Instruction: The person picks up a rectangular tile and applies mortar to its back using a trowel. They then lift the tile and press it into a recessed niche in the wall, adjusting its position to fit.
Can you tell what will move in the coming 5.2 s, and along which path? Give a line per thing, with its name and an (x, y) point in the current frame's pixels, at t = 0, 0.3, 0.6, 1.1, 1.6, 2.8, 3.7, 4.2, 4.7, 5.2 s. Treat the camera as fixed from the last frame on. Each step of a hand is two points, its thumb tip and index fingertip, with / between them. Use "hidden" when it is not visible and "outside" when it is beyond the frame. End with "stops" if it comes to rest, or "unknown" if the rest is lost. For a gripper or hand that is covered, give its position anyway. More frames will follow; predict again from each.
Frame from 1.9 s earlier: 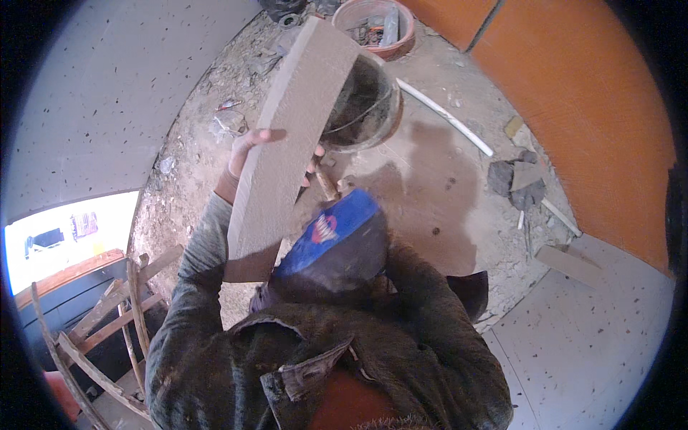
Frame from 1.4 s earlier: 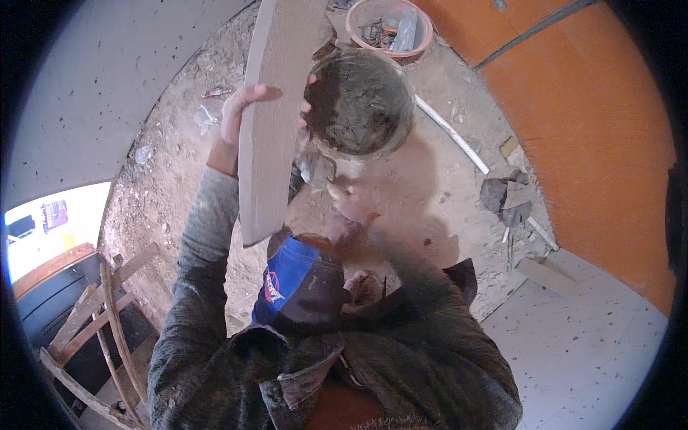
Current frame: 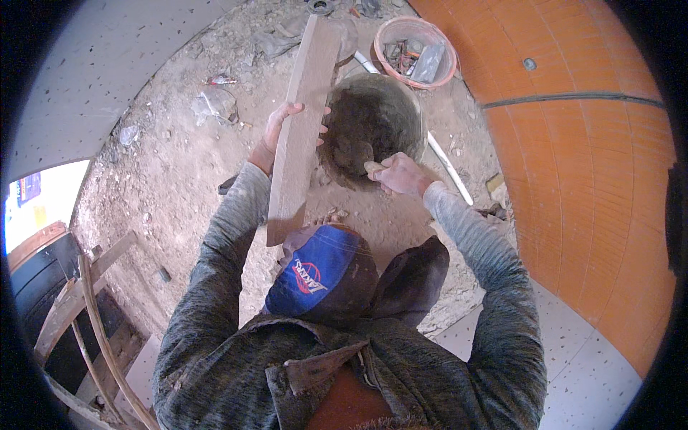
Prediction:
long rectangular tile: (302, 127) (303, 123) (269, 101) (321, 75) (425, 149) (434, 182) (442, 186) (433, 178) (433, 175) (435, 172)
wooden-handled trowel: (360, 157) (367, 142) (407, 133) (504, 81) (497, 77) (563, 190) (568, 138) (566, 210) (557, 165) (601, 149)
left hand: (301, 105)/(325, 103) (299, 99)/(325, 100) (248, 55)/(299, 53) outside (434, 13)/(497, 46) (458, 79)/(507, 105) (468, 92)/(511, 100) (456, 87)/(498, 99) (448, 92)/(494, 103) (445, 95)/(486, 106)
right hand: (373, 178)/(385, 185) (387, 165)/(383, 174) (429, 176)/(422, 173) (498, 196)/(495, 151) (460, 139)/(487, 119) (573, 275)/(594, 244) (591, 212)/(588, 203) (582, 293)/(593, 263) (573, 245)/(592, 219) (607, 227)/(619, 212)

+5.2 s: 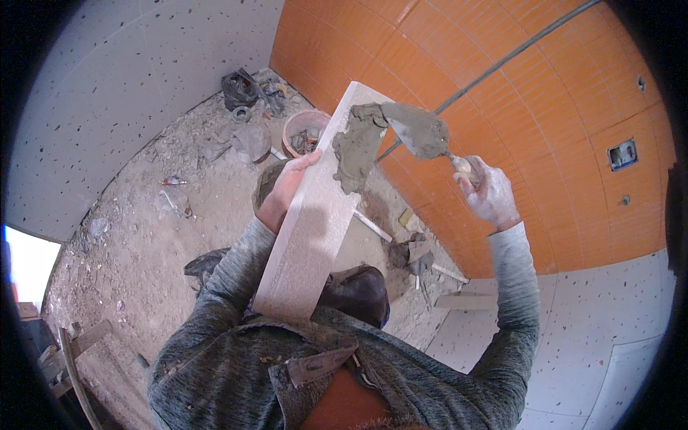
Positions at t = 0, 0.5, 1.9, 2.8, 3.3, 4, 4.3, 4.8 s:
wooden-handled trowel: (428, 137) (398, 128) (397, 136) (389, 188) (381, 213) (426, 155) (412, 143) (354, 210)
left hand: (316, 153)/(342, 151) (325, 154)/(346, 152) (326, 154)/(346, 152) (329, 149)/(349, 149) (325, 148)/(347, 146) (323, 150)/(349, 146) (324, 151)/(350, 147) (311, 154)/(336, 150)
right hand: (458, 176)/(466, 163) (430, 158)/(429, 164) (428, 163)/(431, 168) (427, 199)/(422, 215) (418, 235)/(426, 246) (442, 198)/(448, 193) (430, 177)/(436, 175) (391, 242)/(390, 242)

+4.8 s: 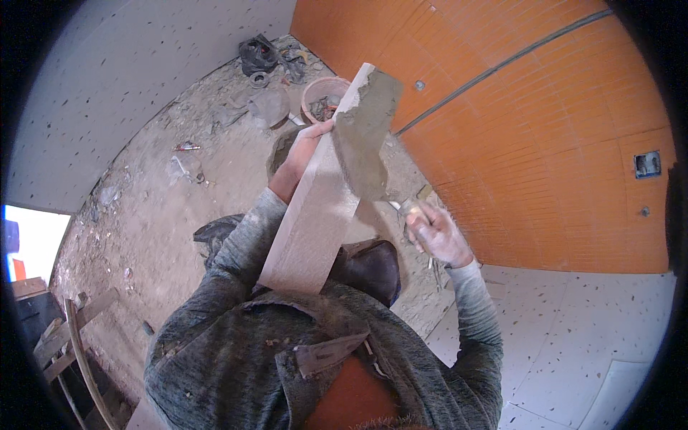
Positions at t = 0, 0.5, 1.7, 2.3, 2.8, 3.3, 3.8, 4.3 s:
long rectangular tile: (333, 175) (300, 172) (225, 187) (232, 184) (231, 180) (235, 177) (232, 179) (239, 170)
wooden-handled trowel: (372, 183) (367, 210) (299, 173) (304, 187) (308, 171) (311, 193) (299, 175) (330, 183)
left hand: (329, 120)/(357, 117) (280, 119)/(301, 110) (192, 155)/(211, 142) (192, 159)/(220, 141) (191, 156)/(228, 135) (197, 155)/(234, 135) (193, 154)/(232, 135) (208, 143)/(247, 122)
right hand: (408, 220)/(408, 219) (403, 252)/(403, 238) (311, 185)/(314, 184) (306, 188)/(311, 193) (321, 184)/(323, 183) (328, 199)/(331, 200) (312, 190)/(312, 188) (349, 203)/(347, 196)

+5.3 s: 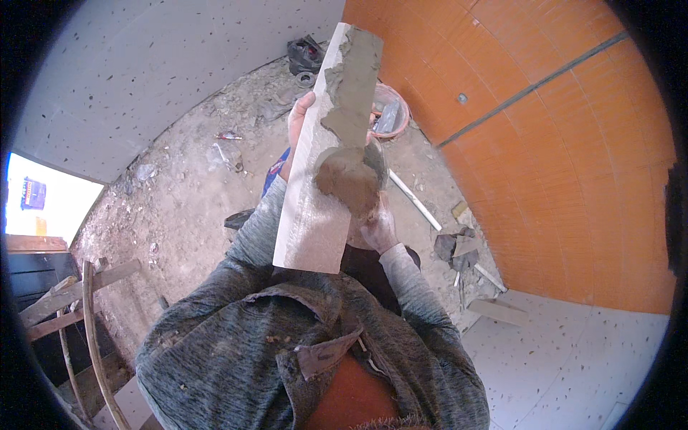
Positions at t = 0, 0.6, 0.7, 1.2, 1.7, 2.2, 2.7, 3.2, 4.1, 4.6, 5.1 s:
long rectangular tile: (331, 145) (334, 142) (336, 144) (345, 148) (351, 140) (355, 131) (358, 123) (356, 130) (362, 137) (369, 139) (377, 145)
wooden-handled trowel: (357, 191) (449, 177) (420, 185) (402, 168) (396, 218) (389, 235) (386, 236) (414, 220) (425, 187) (408, 209) (417, 165)
left hand: (313, 95)/(358, 89) (319, 93)/(364, 88) (323, 93)/(370, 90) (334, 96)/(371, 89) (338, 90)/(375, 86) (344, 82)/(376, 78) (337, 77)/(364, 72) (336, 82)/(365, 77) (346, 90)/(391, 88) (359, 93)/(399, 93) (365, 95)/(405, 99)
right hand: (363, 213)/(369, 189) (440, 243)/(455, 218) (447, 246)/(457, 219) (443, 209)/(447, 182) (437, 234)/(429, 236) (427, 265)/(426, 255) (418, 278)/(425, 261) (440, 269)/(445, 253) (455, 227)/(455, 231) (445, 235)/(444, 241) (454, 197)/(461, 192)

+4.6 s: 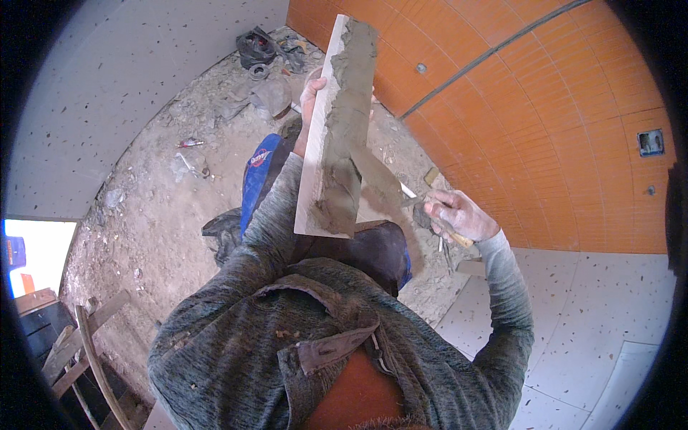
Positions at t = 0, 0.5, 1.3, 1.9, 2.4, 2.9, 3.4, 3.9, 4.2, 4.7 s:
long rectangular tile: (338, 125) (346, 129) (346, 122) (343, 120) (331, 119) (393, 116) (561, 281) (581, 381) (590, 398) (588, 423)
wooden-handled trowel: (387, 188) (390, 144) (383, 216) (402, 175) (406, 164) hidden hidden hidden hidden hidden
left hand: (323, 80)/(364, 74) (329, 81)/(369, 80) (333, 74)/(377, 81) (329, 75)/(371, 76) (305, 71)/(347, 71) (368, 52)/(421, 57) (567, 215)/(595, 221) (604, 343)/(609, 357) (607, 376)/(617, 366) (608, 400)/(617, 389)
right hand: (427, 209)/(426, 214) (433, 172)/(437, 165) (426, 234)/(427, 236) (432, 219)/(439, 201) (419, 199)/(421, 192) (379, 190)/(380, 175) (494, 361)/(509, 361) outside outside outside

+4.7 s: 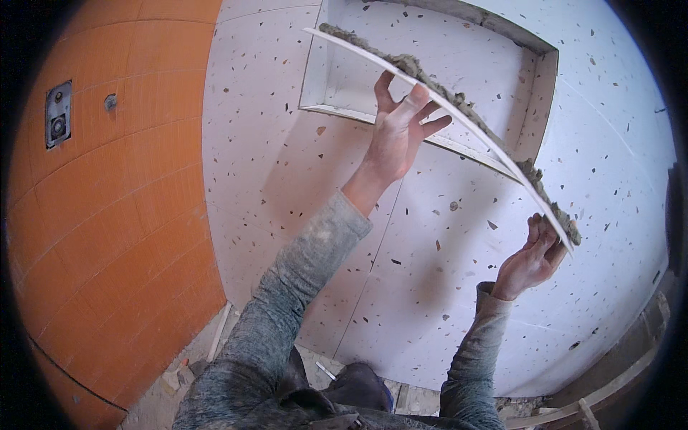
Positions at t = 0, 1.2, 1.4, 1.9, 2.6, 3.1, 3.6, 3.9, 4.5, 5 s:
long rectangular tile: (462, 116) (463, 32) (463, 29) (460, 23) (454, 20) (454, 16) (454, 13) (449, 11) (445, 10) (461, 6)
left hand: (419, 84)/(396, 64) (418, 1)/(410, 1) outside outside outside outside outside/(387, 4) outside/(397, 1) outside outside
right hand: (553, 231)/(566, 220) (539, 88)/(546, 86) (537, 82)/(545, 80) (539, 72)/(545, 69) (523, 62)/(554, 75) (523, 55)/(552, 68) (527, 40)/(539, 54) (531, 37)/(534, 48) (528, 34)/(531, 47) (543, 39)/(547, 50)

